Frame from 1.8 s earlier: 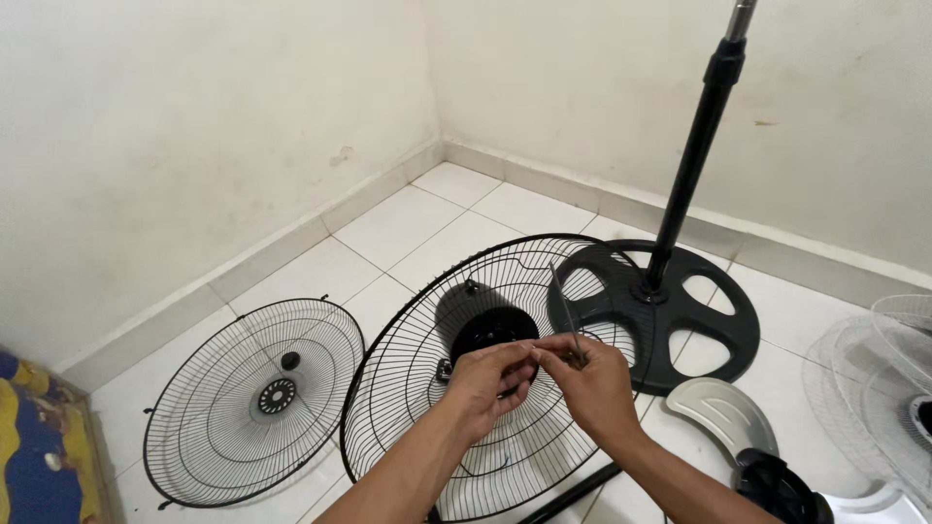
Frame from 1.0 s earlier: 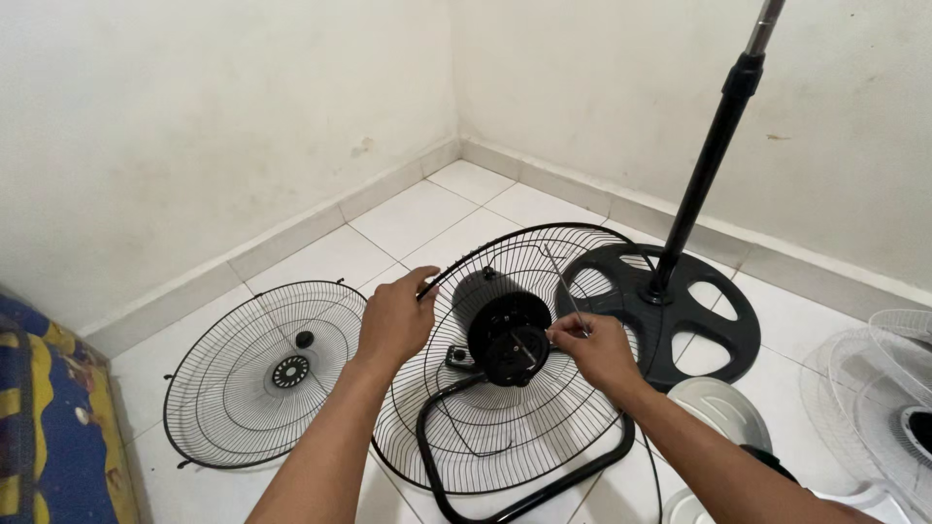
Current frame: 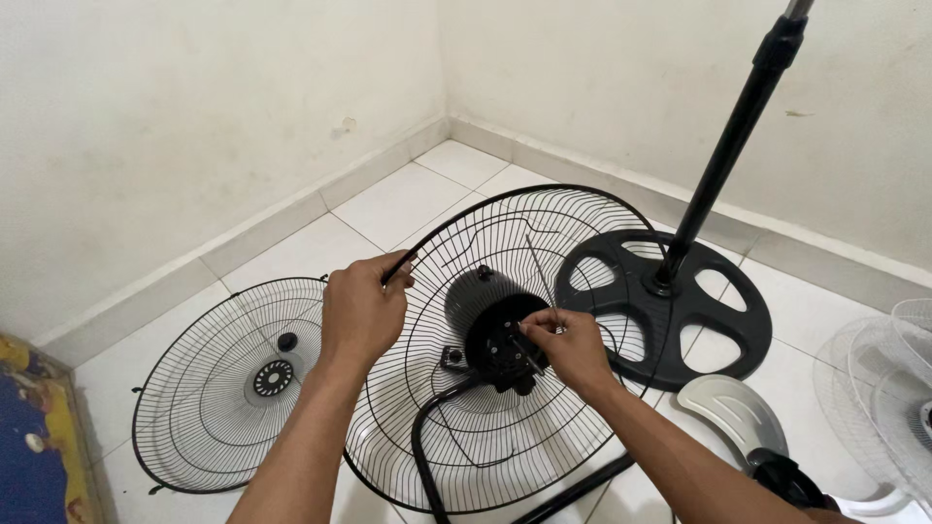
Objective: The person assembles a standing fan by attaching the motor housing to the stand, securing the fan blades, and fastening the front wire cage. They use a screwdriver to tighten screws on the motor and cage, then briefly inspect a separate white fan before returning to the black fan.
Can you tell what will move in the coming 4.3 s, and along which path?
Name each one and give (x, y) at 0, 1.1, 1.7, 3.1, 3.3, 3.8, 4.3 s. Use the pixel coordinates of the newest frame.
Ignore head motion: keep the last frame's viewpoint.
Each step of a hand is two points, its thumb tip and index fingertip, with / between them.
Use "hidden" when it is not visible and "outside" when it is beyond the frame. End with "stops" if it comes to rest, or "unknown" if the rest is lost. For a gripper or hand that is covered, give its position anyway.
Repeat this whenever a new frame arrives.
orange-handled screwdriver: (552, 303) (544, 300) (541, 298) (507, 312) stops
right hand: (526, 327)/(525, 329) (517, 320)/(513, 323) (513, 317)/(509, 320) (507, 315)/(515, 318) (505, 317)/(514, 315) (506, 310)/(517, 312) (506, 309)/(518, 319)

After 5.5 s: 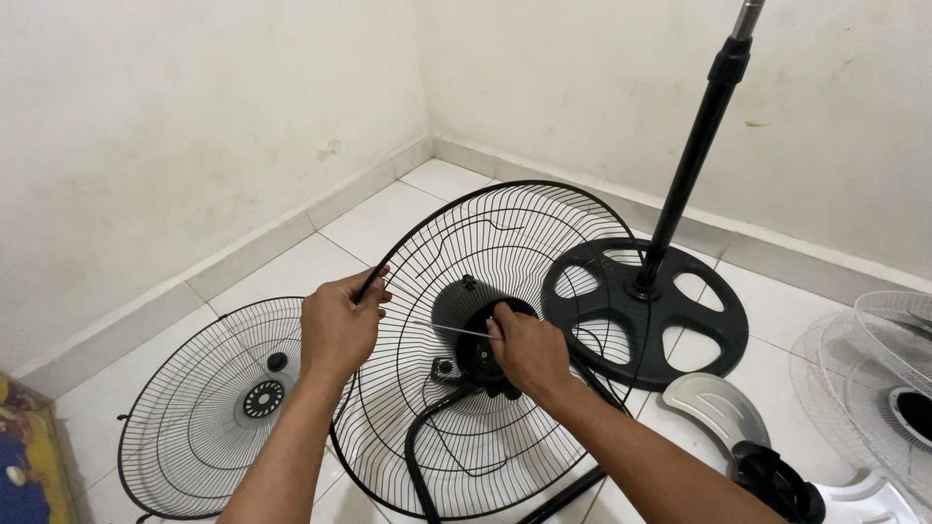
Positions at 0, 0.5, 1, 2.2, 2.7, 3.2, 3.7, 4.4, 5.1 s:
orange-handled screwdriver: (486, 336) (519, 320) (566, 353) (553, 342) stops
right hand: (489, 324)/(502, 324) (520, 332)/(529, 319) (579, 365)/(583, 357) (571, 355)/(566, 341) (567, 358)/(561, 344) (562, 355)/(559, 343) (567, 354)/(561, 338) (552, 353)/(556, 336) (554, 347)/(565, 330)

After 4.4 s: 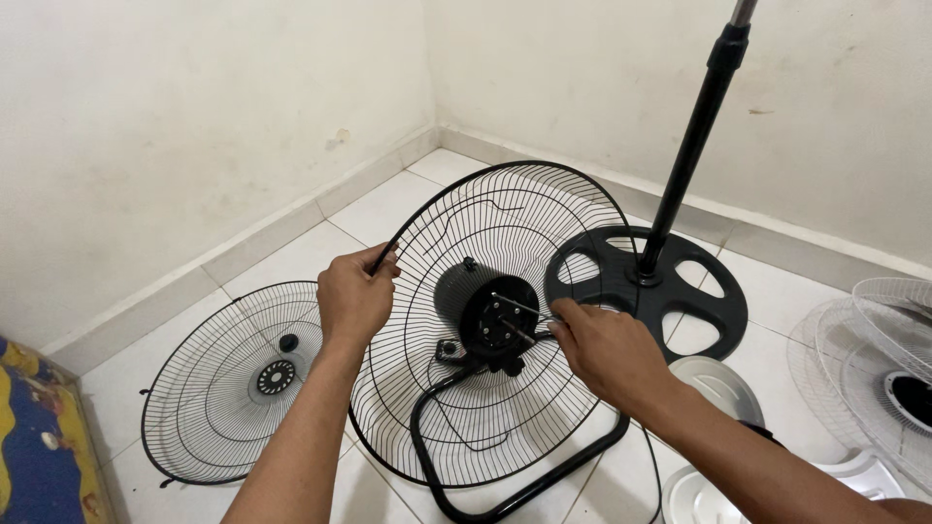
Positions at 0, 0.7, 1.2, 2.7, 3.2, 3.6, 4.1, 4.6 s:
right hand: (555, 325)/(559, 309) (556, 319)/(567, 304) (553, 323)/(567, 296) (552, 319)/(581, 332) (560, 317)/(587, 317) (556, 323)/(581, 318) (552, 328)/(577, 321) (550, 329)/(573, 336)

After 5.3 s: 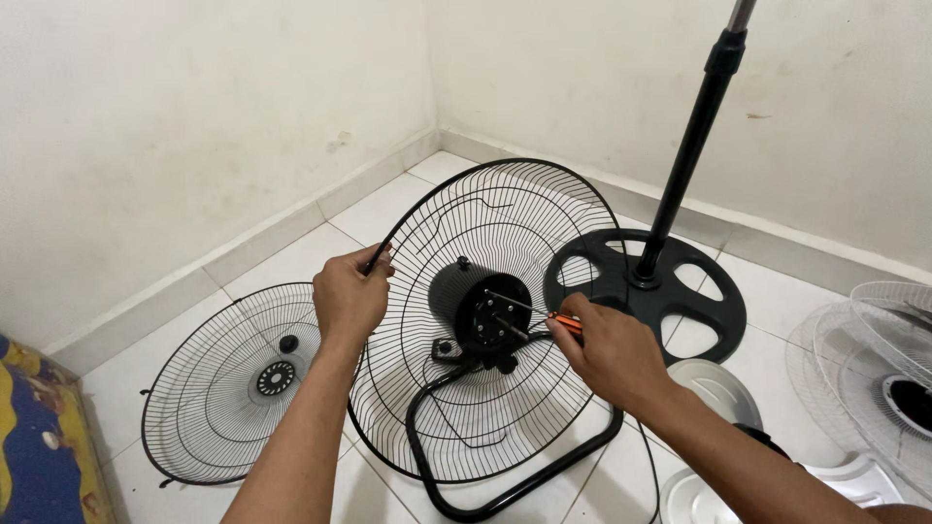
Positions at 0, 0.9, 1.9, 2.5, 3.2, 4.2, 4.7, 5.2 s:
orange-handled screwdriver: (548, 314) (547, 319) (547, 317) (543, 318) (543, 319) (542, 319) (541, 318) (566, 307)
left hand: (386, 256)/(386, 250) (386, 256)/(387, 251) (386, 260)/(386, 254) (386, 261)/(388, 254) (386, 262)/(388, 255) (386, 263)/(387, 255) (388, 263)/(389, 257) (397, 275)/(381, 258)
right hand: (552, 324)/(569, 319) (546, 329)/(560, 321) (551, 321)/(557, 325) (543, 316)/(545, 327) (547, 319)/(549, 332) (547, 321)/(555, 328) (549, 320)/(549, 320) (574, 312)/(577, 312)

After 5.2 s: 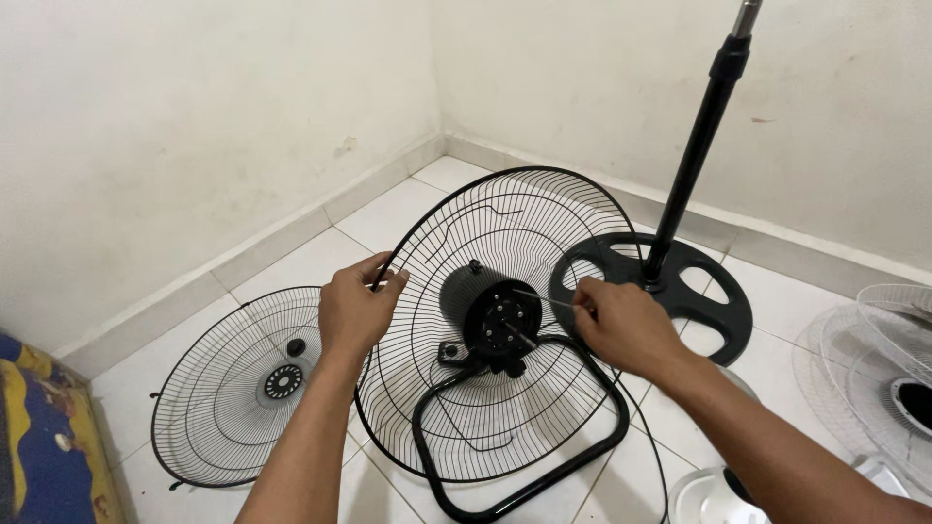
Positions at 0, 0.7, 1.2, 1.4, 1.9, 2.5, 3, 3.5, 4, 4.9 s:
orange-handled screwdriver: (572, 306) (822, 286) outside outside outside outside outside outside stops
left hand: (406, 275)/(390, 259) (639, 373)/(626, 350) (738, 456)/(731, 451) (757, 443)/(751, 447) (790, 490)/(779, 488) (809, 469)/(796, 471) (822, 486)/(806, 489) (818, 502)/(800, 490) (802, 494)/(786, 493) (801, 494)/(786, 498)
right hand: (581, 311)/(583, 311) (828, 293)/(823, 293) outside outside outside outside outside outside stops

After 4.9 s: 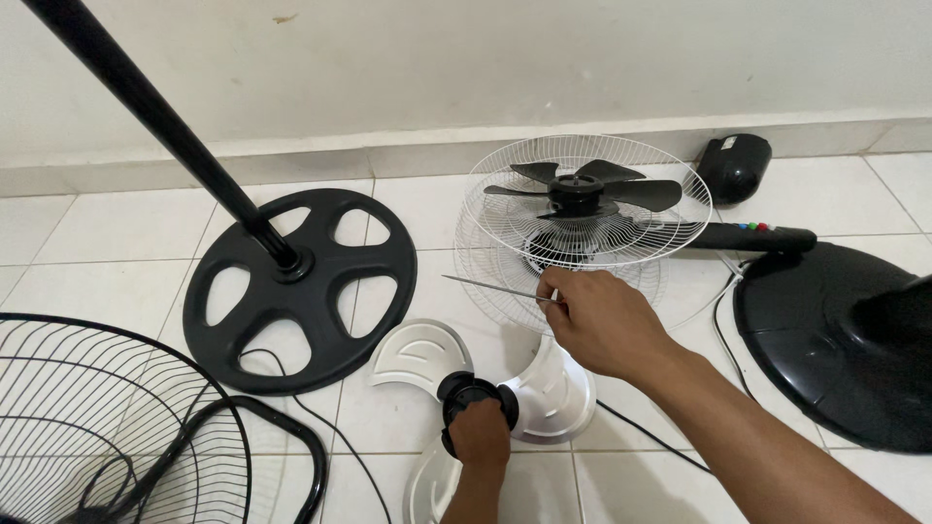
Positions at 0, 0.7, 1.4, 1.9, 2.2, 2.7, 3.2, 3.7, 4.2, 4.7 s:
orange-handled screwdriver: (540, 298) (498, 313) outside outside outside outside outside outside outside outside
small silver screw: hidden (427, 400) outside outside outside outside outside outside outside outside
left hand: (498, 407)/(492, 417) (444, 385)/(441, 390) outside outside outside outside outside outside outside outside
right hand: (548, 308)/(549, 306) (503, 325)/(512, 323) outside outside outside outside outside outside outside outside

